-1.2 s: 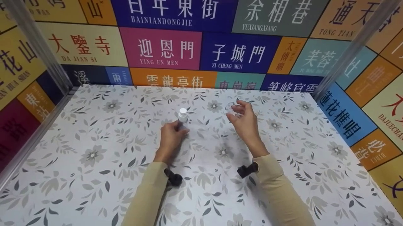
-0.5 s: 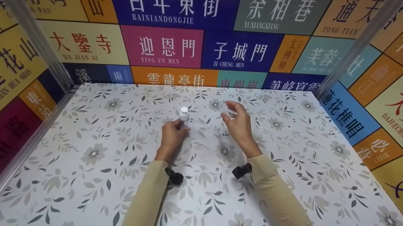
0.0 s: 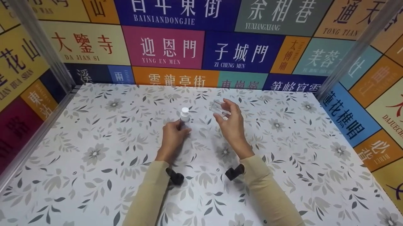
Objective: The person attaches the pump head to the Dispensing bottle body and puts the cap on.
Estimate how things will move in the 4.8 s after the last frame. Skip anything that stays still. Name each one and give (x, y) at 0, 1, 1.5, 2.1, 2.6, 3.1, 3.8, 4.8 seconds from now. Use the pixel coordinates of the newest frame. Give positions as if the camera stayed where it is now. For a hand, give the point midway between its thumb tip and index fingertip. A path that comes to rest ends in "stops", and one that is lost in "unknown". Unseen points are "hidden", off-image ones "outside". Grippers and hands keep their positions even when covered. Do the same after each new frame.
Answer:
clear plastic cap: (220, 109) (202, 111) (199, 107) (197, 105) (192, 105) (188, 104) (186, 106) (185, 110)
right hand: (222, 105) (208, 107) (205, 104) (202, 100) (196, 101) (191, 100) (188, 101) (187, 107)

